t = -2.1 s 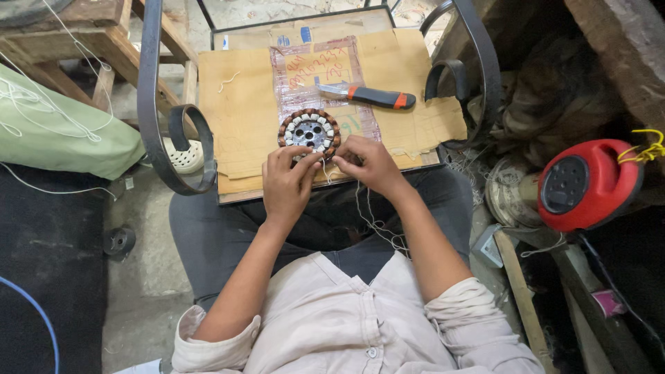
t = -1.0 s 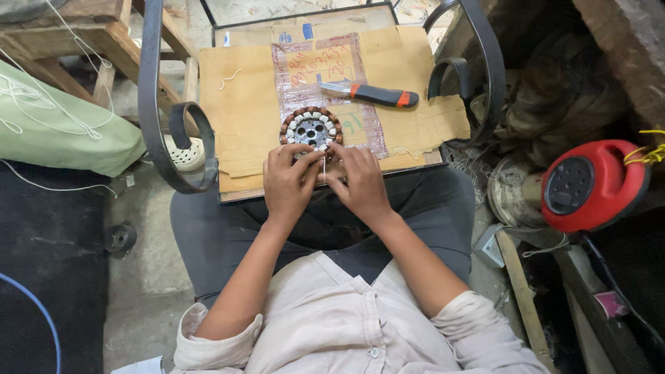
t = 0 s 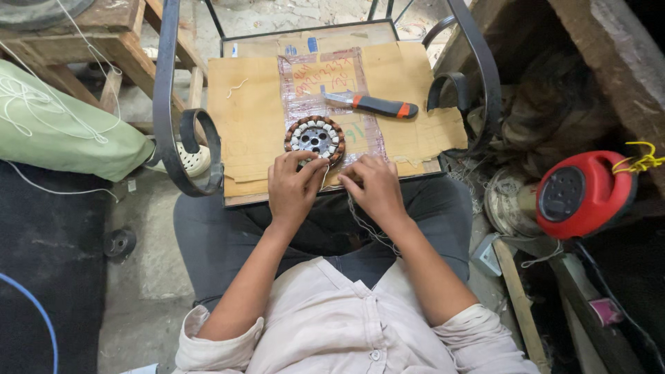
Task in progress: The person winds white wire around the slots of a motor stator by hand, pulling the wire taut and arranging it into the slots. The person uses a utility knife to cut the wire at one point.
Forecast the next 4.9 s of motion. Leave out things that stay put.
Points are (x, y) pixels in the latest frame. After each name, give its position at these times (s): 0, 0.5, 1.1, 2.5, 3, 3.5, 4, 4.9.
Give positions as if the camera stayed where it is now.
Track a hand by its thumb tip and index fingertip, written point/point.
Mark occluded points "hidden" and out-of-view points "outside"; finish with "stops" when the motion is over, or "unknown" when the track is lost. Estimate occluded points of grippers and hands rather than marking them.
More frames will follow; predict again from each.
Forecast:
round motor stator with copper coils: (315, 143) (314, 145) (315, 143) (315, 145) (315, 145) (335, 154) stops
long white wire: (361, 221) (325, 180) (324, 179) (351, 222) (356, 221) (391, 235) (377, 233) (379, 229)
left hand: (325, 170)/(325, 162) (325, 171)/(324, 162) (323, 171)/(325, 161) (323, 178)/(328, 173) (327, 175)/(286, 133) (335, 186)/(323, 151) (424, 337)/(447, 342) (414, 341)/(444, 344)
right hand: (340, 180)/(346, 178) (335, 179)/(344, 181) (326, 184)/(334, 173) (332, 159)/(333, 152) (374, 127)/(365, 130) (617, 372)/outside (374, 207)/(365, 213) (367, 201)/(360, 213)

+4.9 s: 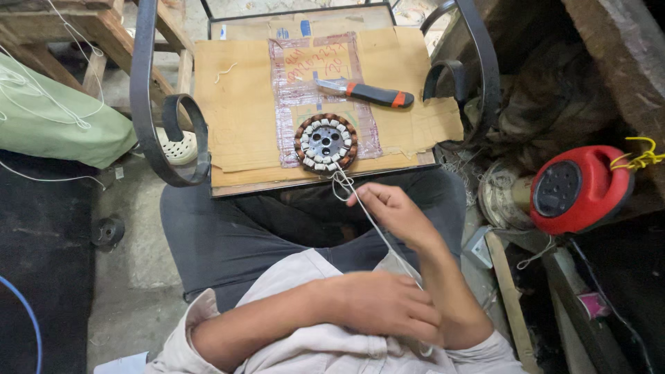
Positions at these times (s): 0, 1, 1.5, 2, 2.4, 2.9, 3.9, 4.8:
long white wire: (372, 222) (341, 217) (352, 218) (344, 215) (349, 211) (339, 210) (339, 218) (344, 219)
left hand: (406, 336)/(436, 338) (332, 208)/(334, 198) (349, 241)/(352, 245) (332, 197)/(344, 198) (348, 214)/(352, 218) (325, 189)/(321, 185) (338, 175)/(334, 165) (336, 180)/(336, 165)
right hand: (360, 193)/(352, 206) (339, 204)/(339, 201) (346, 197)/(340, 195) (349, 235)/(352, 235) (347, 197)/(336, 200) (349, 179)/(344, 188) (335, 198)/(342, 202) (361, 211)/(366, 193)

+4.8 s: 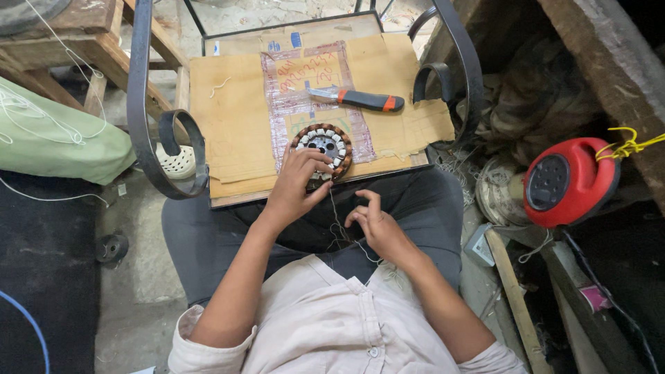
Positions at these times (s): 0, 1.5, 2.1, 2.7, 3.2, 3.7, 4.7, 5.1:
long white wire: (338, 223) (335, 223) (337, 219) (336, 229) (338, 229) (342, 222) (342, 217) (353, 242)
left hand: (329, 185)/(327, 171) (327, 188)/(326, 175) (326, 183)/(326, 174) (328, 182)/(324, 175) (331, 184)/(324, 176) (329, 186)/(325, 176) (377, 289)/(381, 289) (316, 231)/(330, 234)
right hand: (356, 215)/(360, 196) (339, 194)/(341, 192) (337, 190)/(339, 190) (333, 189)/(336, 184) (336, 188)/(343, 166) (337, 177)/(337, 170) (340, 212)/(333, 220) (394, 348)/(407, 339)

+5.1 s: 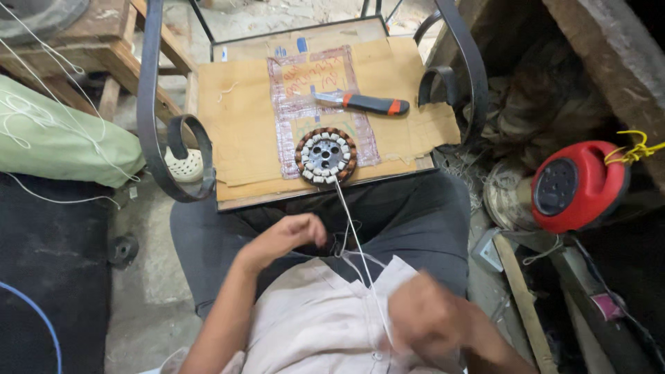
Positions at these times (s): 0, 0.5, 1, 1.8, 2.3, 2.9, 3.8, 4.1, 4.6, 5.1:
long white wire: (356, 241) (367, 233) (365, 217) (369, 232) (364, 231) (352, 244) stops
left hand: (320, 230)/(334, 232) (387, 320)/(401, 323) (368, 228)/(376, 231) (365, 220)/(370, 232) (340, 214)/(337, 210) (335, 180)/(327, 165) (337, 184)/(330, 169) stops
right hand: (397, 348)/(410, 339) (362, 217)/(347, 221) (390, 278)/(382, 279) (385, 240)/(375, 244) (364, 203)/(357, 216) (335, 215)/(337, 226) (347, 212)/(347, 208) (348, 206)/(345, 206) (354, 202)/(352, 199) (351, 206)/(348, 203)

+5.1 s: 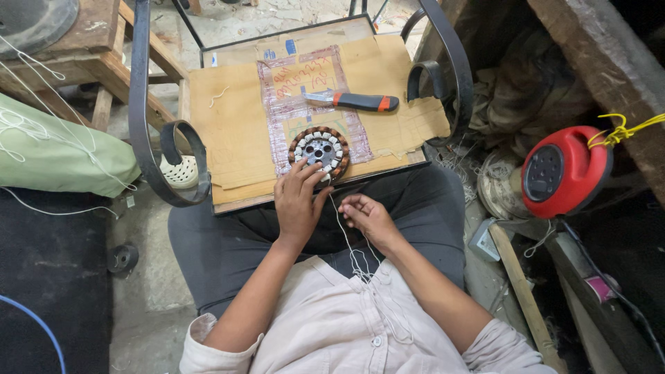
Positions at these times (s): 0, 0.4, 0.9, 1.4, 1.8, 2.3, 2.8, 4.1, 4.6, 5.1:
left hand: (331, 188)/(322, 172) (330, 189)/(322, 173) (329, 189)/(321, 174) (328, 193)/(321, 187) (329, 198)/(322, 196) (334, 203)/(327, 194) (336, 208)/(336, 207) (324, 206)/(326, 203) stops
right hand: (347, 207)/(344, 205) (344, 212)/(340, 206) (351, 192)/(349, 189) (351, 190)/(350, 194) (352, 191)/(350, 195) (350, 192)/(348, 195) (343, 191)/(339, 194) (335, 177)/(342, 162) (338, 172)/(341, 168) (360, 160)/(354, 161)

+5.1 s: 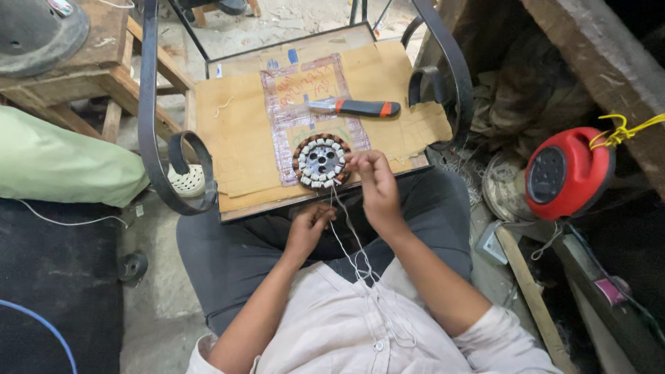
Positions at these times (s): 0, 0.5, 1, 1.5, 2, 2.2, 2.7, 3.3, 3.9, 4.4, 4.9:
long white wire: (349, 244) (359, 236) (363, 230) (372, 253) (363, 242) (369, 251) (357, 243) (356, 244) (339, 214) (352, 222) (352, 231)
left hand: (331, 212)/(333, 210) (318, 219)/(313, 218) (388, 275)/(390, 272) (324, 212)/(349, 221) (374, 292)/(377, 284) (331, 216)/(352, 220) (363, 286)/(368, 274) (362, 263)/(365, 264) (335, 219)/(343, 215) (360, 245)/(358, 249) (352, 254)/(357, 251)
right hand: (362, 164)/(356, 165) (532, 363)/(532, 368) (403, 200)/(378, 213) (443, 361)/(449, 366) (365, 231)/(362, 239) (443, 344)/(443, 347) (362, 234)/(357, 238) (332, 215)/(334, 214) (334, 248)/(335, 246) (337, 255)/(341, 254) (350, 200)/(336, 206)

